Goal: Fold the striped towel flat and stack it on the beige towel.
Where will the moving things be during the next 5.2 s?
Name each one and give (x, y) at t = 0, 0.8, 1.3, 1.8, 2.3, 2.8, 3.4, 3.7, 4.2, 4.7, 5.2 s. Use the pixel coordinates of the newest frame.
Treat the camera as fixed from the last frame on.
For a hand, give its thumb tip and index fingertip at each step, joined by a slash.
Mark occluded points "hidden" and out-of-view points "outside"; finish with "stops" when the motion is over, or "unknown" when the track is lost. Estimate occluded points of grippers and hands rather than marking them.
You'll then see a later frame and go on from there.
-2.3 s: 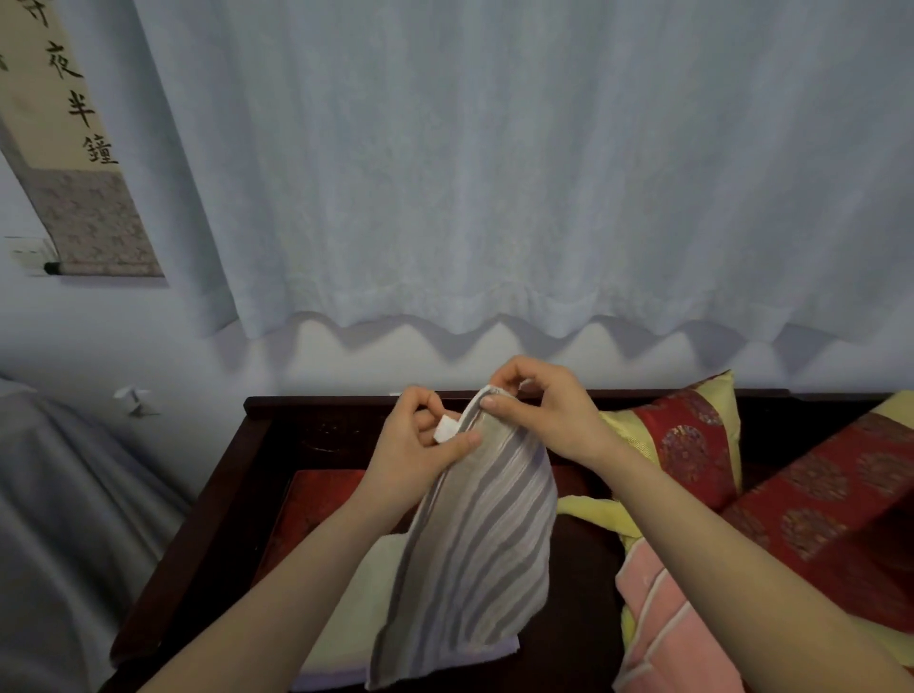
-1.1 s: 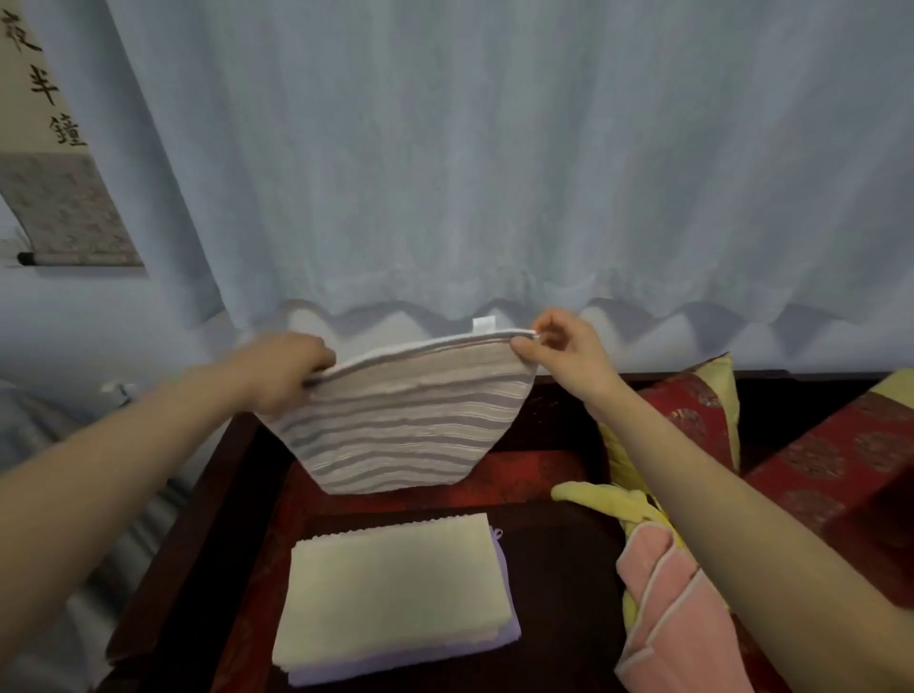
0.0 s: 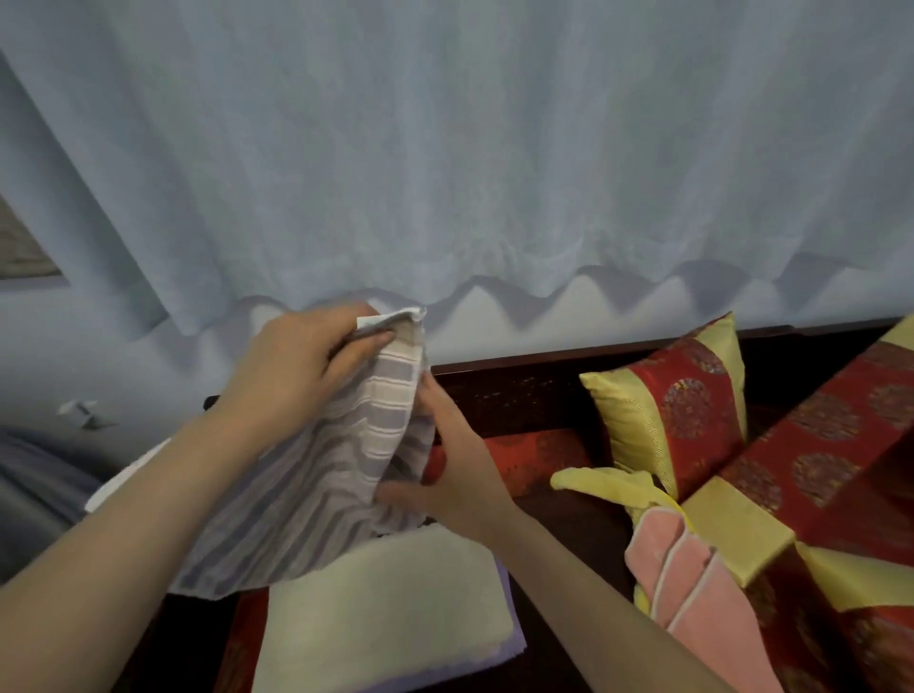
grey striped towel: (328, 479) (293, 496) (331, 522) (365, 518) (354, 448) (392, 607) (397, 567) (397, 565) (384, 606) stops
pink towel: (700, 600) (700, 600) (700, 600) (700, 600) (700, 600) (700, 600) (700, 600) (700, 600) (700, 600) (700, 600) (720, 660)
left hand: (387, 332)/(377, 341) (259, 361)/(265, 362) (237, 398)/(243, 403) (368, 436)/(362, 421) (215, 463)/(236, 442) outside/(281, 668) (307, 532)/(306, 541) (310, 527)/(306, 530) (274, 562)/(274, 564) (398, 539)/(386, 517) (667, 591)/(648, 581)
right hand: (375, 477)/(402, 381) (432, 508)/(426, 494) (505, 503)/(499, 485) (365, 362)/(373, 357) (485, 376)/(479, 371) (521, 603)/(497, 599) (481, 497)/(490, 492) (467, 504)/(478, 507) (463, 512)/(478, 517) (602, 579)/(607, 569) (718, 621)/(743, 608)

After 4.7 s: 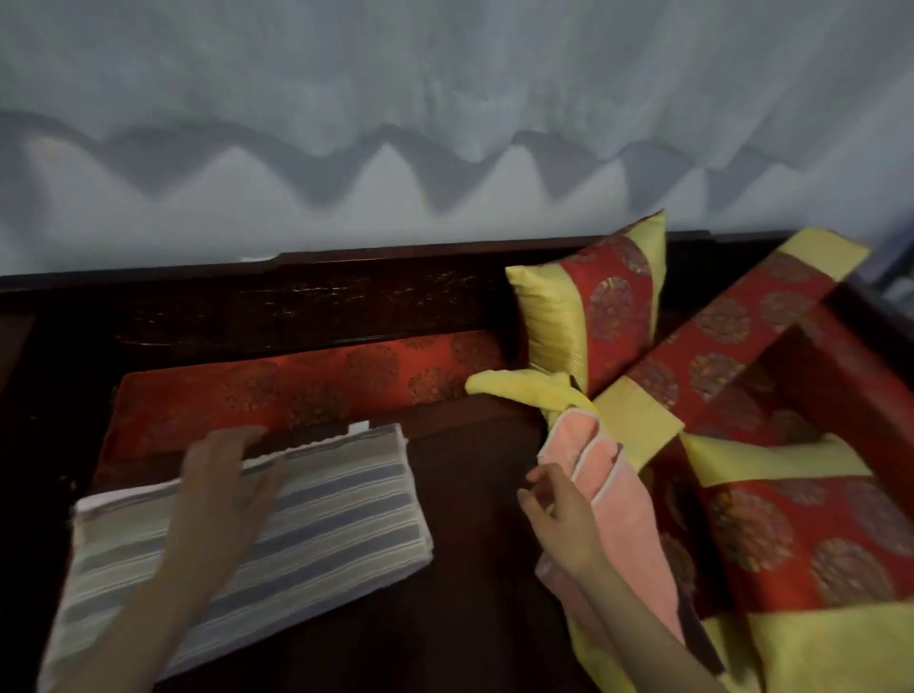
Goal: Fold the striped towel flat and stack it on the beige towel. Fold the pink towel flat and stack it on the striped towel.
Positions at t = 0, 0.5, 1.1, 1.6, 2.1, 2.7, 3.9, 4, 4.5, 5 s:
pink towel: (614, 514) (610, 564) (634, 583) (598, 591) (614, 599) (607, 629) (72, 538) (56, 529) (44, 485) (122, 381)
left hand: (276, 465)/(259, 439) (581, 492)/(563, 484) (591, 486)/(594, 482) (557, 479)/(539, 494) (542, 460)/(551, 464) (517, 490)/(525, 477) outside outside unknown
right hand: (521, 490)/(528, 479) (627, 517)/(649, 502) (620, 474)/(613, 468) (620, 500)/(631, 501) (595, 458)/(608, 456) (559, 488)/(539, 433) (446, 449)/(455, 434) (434, 476)/(440, 456) (475, 285)/(487, 297) (440, 141)/(432, 173)

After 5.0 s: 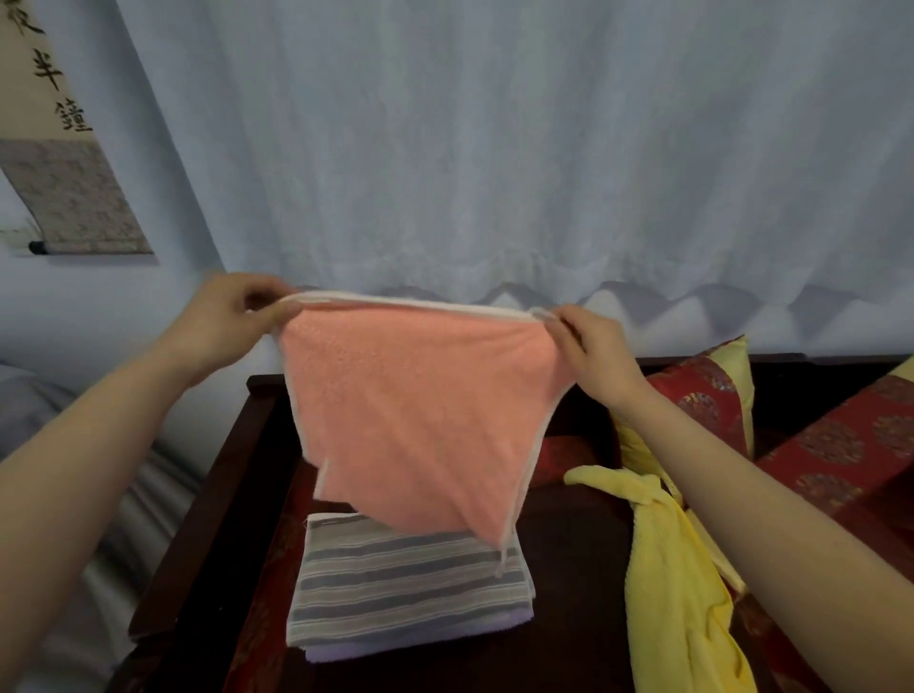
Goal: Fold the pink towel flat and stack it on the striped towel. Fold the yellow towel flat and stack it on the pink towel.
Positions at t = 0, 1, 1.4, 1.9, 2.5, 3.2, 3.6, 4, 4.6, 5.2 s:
pink towel: (421, 414) (435, 546) (442, 543) (441, 524) (410, 559) stops
yellow towel: (676, 586) (676, 586) (676, 586) (676, 586) (676, 586) (676, 586) (685, 658) (644, 631) (621, 599) (591, 411)
left hand: (304, 300)/(310, 299) (331, 524)/(337, 526) (364, 490)/(358, 494) (376, 469)/(365, 474) (327, 528)/(311, 510) (396, 535)/(379, 515) (614, 577)/(609, 564) (614, 555)/(608, 554) (580, 557)/(572, 552) (506, 356)/(506, 351)
right hand: (548, 319)/(543, 331) (532, 520)/(537, 518) (514, 477)/(517, 486) (525, 476)/(525, 482) (492, 500)/(498, 475) (524, 536)/(533, 505) (700, 596)/(727, 597) (641, 599)/(623, 585) (630, 564)/(637, 578) (699, 323)/(712, 325)

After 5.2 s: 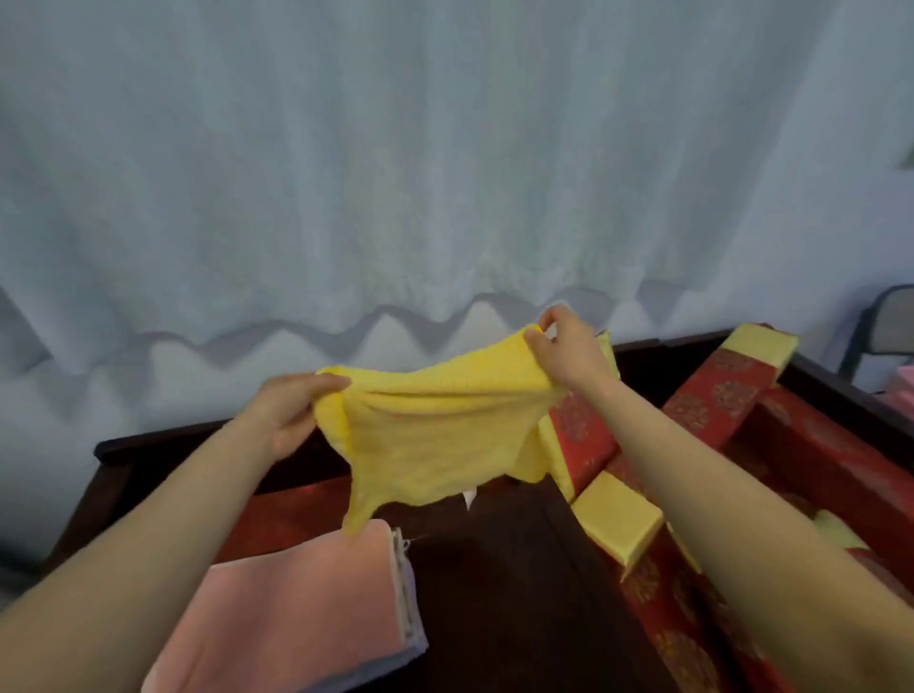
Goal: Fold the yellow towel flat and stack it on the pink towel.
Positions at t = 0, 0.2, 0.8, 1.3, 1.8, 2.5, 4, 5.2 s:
yellow towel: (440, 429) (395, 408) (287, 454) (203, 459) (275, 649) (306, 654) (269, 625) (267, 591)
left hand: (347, 387)/(347, 381) (252, 352)/(250, 344) (100, 400)/(89, 420) outside outside (238, 618)/(218, 610) outside (174, 573)/(169, 568)
right hand: (527, 330)/(541, 330) (488, 299)/(494, 289) (437, 291)/(445, 290) (427, 302)/(433, 312) (413, 577)/(410, 588) (366, 540)/(369, 524) (403, 603)/(391, 596) (348, 512)/(352, 494)

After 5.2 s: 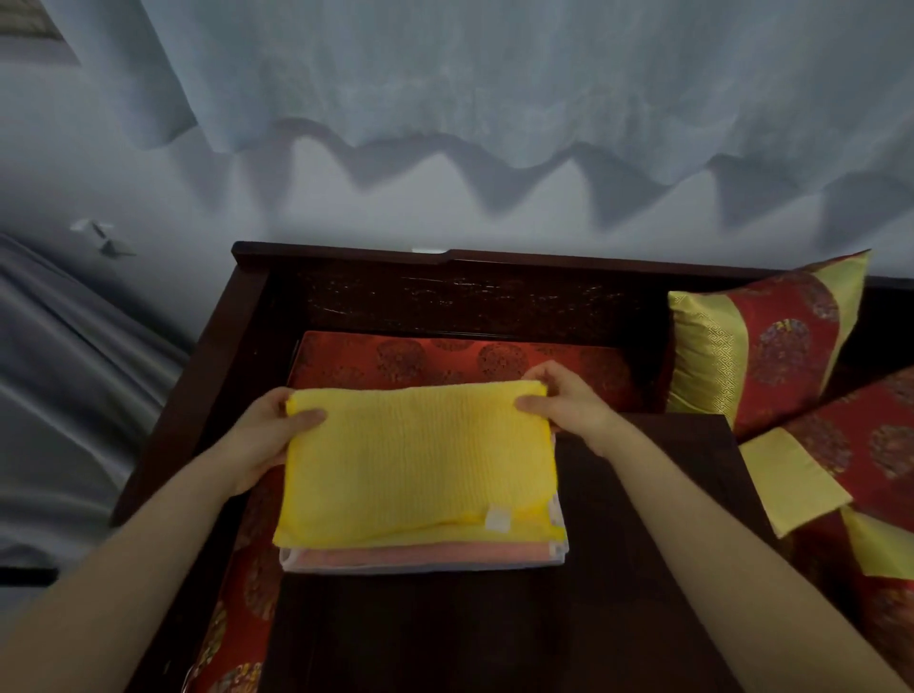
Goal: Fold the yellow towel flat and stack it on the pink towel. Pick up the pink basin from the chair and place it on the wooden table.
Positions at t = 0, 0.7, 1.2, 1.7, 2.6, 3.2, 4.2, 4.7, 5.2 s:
yellow towel: (421, 464) (422, 456) (423, 483) (434, 481) stops
left hand: (328, 414)/(319, 404) (331, 502)/(366, 467) (363, 526)/(370, 520) (420, 478)/(388, 415) unknown
right hand: (517, 406)/(521, 385) (520, 465)/(504, 446) (512, 531)/(494, 517) (499, 479)/(524, 425) unknown

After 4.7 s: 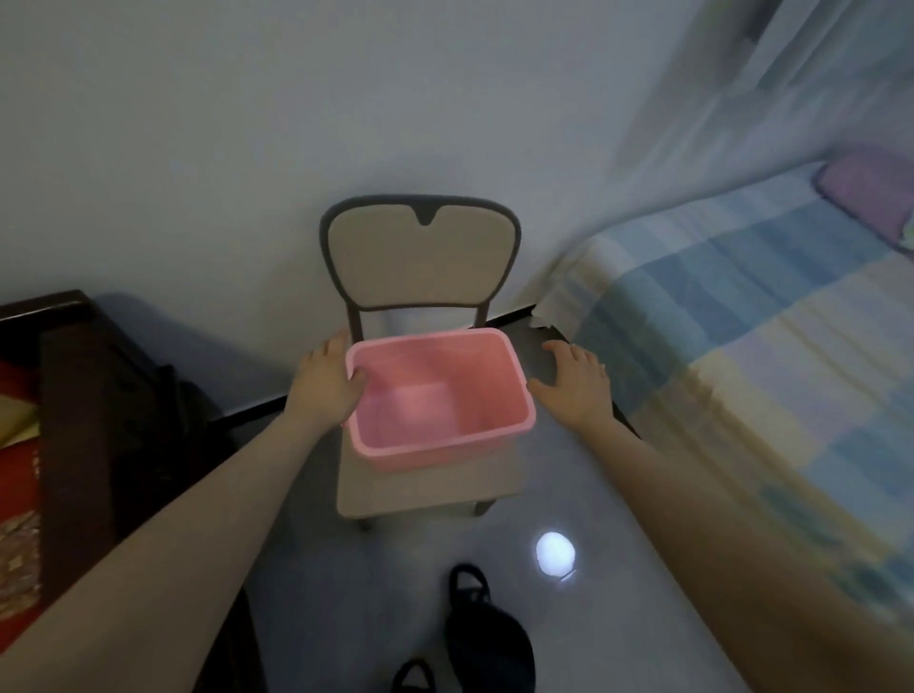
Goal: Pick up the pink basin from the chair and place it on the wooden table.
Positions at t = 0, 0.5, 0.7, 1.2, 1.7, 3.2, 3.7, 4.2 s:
pink plastic basin: (438, 397) (436, 403) (436, 408) (369, 372) outside hidden hidden hidden
left hand: (359, 370)/(339, 331) (367, 393)/(344, 384) (366, 397)/(346, 397) (252, 367)/(256, 370) unknown
right hand: (528, 381)/(546, 345) (493, 361)/(509, 343) (495, 359)/(512, 351) (443, 294)/(440, 287) outside unknown

